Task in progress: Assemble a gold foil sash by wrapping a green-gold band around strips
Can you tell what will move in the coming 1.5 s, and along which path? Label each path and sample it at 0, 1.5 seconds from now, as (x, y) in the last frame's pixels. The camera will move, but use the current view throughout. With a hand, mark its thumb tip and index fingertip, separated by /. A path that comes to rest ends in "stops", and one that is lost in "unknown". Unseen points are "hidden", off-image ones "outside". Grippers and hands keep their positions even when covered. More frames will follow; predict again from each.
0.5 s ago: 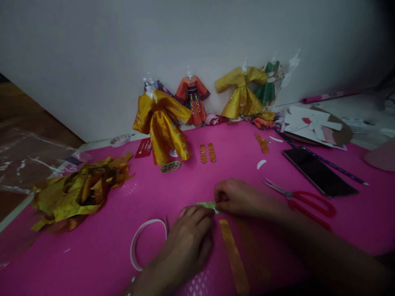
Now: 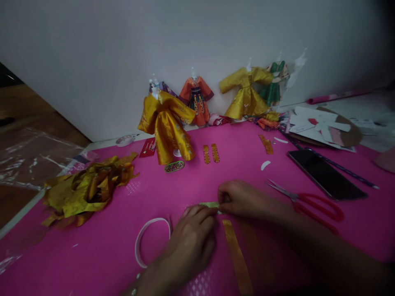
green-gold band: (210, 206) (224, 207)
left hand: (210, 232)/(221, 227) (208, 235)/(218, 238)
right hand: (223, 206)/(222, 206) (223, 183)/(221, 184)

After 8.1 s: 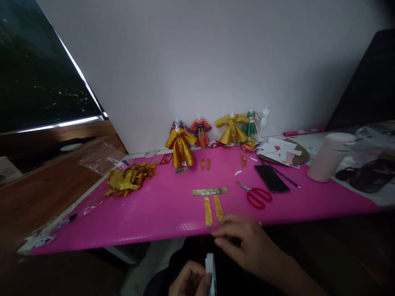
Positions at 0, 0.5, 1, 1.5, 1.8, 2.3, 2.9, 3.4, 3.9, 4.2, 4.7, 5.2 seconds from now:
white tape roll: hidden hidden (198, 280) (181, 293) outside outside outside outside (185, 289) (183, 283) (182, 220) (181, 189)
red-handled scissors: (255, 194) (252, 195) (253, 194) (229, 264) (225, 279) (224, 283) (223, 284) (223, 282) (225, 280) (233, 262) (233, 244) (233, 237)
small white tape piece: hidden hidden hidden hidden hidden hidden hidden hidden hidden (191, 252) (203, 229) (205, 225)
right hand: (218, 236)/(212, 239) (252, 196)/(252, 197) (255, 193)/(252, 185) (248, 294)/(223, 266) outside/(216, 283) outside outside outside outside (234, 280)/(220, 271) (238, 253)/(225, 244) (233, 244)/(226, 239)

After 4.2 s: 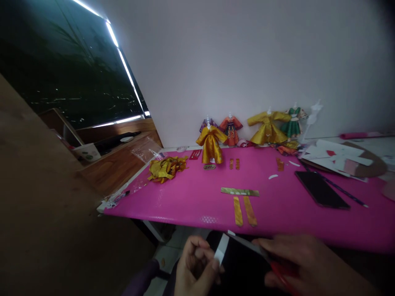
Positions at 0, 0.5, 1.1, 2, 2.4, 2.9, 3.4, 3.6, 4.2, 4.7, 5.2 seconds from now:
white tape roll: (218, 265) (213, 210) (211, 183) (216, 183) (216, 183) (216, 183) (216, 183) (216, 183) (216, 183) (216, 182) (205, 180)
red-handled scissors: (272, 261) (267, 245) (264, 239) (262, 244) (262, 240) (290, 196) (292, 198) (301, 197) stops
small white tape piece: (224, 241) (235, 224) (237, 220) (235, 225) (239, 220) (227, 206) (233, 216) (239, 215) (242, 212) (260, 193) (256, 190)
left hand: (217, 255)/(207, 251) (203, 189)/(202, 185) (208, 187)/(210, 187) (229, 222)/(230, 222) (231, 214)/(229, 216) (225, 207)/(222, 208) (229, 220)/(226, 218) (236, 219)/(233, 217) (238, 216)/(239, 214) (210, 189)/(213, 189) (210, 189)/(212, 188)
right hand: (270, 280)/(255, 266) (274, 256)/(260, 244) (268, 247)/(260, 239) (269, 245)/(256, 236) (268, 246)/(260, 238) (288, 193)/(294, 194) (289, 195)/(286, 193) (254, 206)/(255, 211) (245, 211)/(248, 216) (263, 189)/(265, 197) (259, 188)/(260, 193)

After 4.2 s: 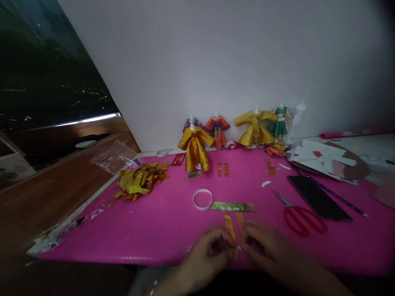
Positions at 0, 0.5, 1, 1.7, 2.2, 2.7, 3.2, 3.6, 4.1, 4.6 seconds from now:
white tape roll: (203, 200) (203, 198) (190, 197) stops
small white tape piece: (239, 247) (257, 211) (250, 203) (241, 202) stops
left hand: (235, 257)/(236, 253) (195, 208)/(200, 207) (196, 208)/(199, 206) (223, 222)/(238, 214) (223, 222)/(238, 215) (223, 220)/(237, 214) (223, 219)/(237, 214) (224, 218)/(237, 214) (225, 218)/(237, 214) (231, 223)/(237, 215)
right hand: (243, 246)/(248, 255) (261, 207)/(264, 217) (255, 203)/(256, 209) (247, 204)/(249, 209) (247, 205)/(251, 209) (247, 205)/(252, 209) (247, 205)/(251, 210) (248, 205)/(251, 209) (248, 205)/(250, 210) (246, 205)/(247, 206)

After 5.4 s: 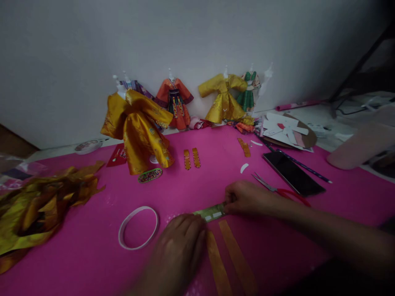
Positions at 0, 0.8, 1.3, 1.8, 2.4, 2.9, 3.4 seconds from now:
left hand: (201, 231)/(209, 225) (194, 226)/(205, 224) (198, 229)/(207, 221) (197, 230)/(204, 218) (196, 227)/(200, 214) stops
right hand: (228, 210)/(230, 208) (237, 206)/(226, 211) (238, 212)/(225, 210) (308, 170)/(307, 171) (303, 180)/(308, 183) (303, 181)/(307, 183) (306, 181)/(308, 179)

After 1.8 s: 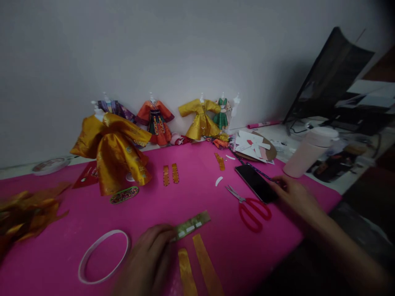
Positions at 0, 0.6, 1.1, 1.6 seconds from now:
right hand: (269, 181)/(269, 182) (267, 190)/(272, 192) (267, 191)/(272, 192) (269, 190)/(272, 189)

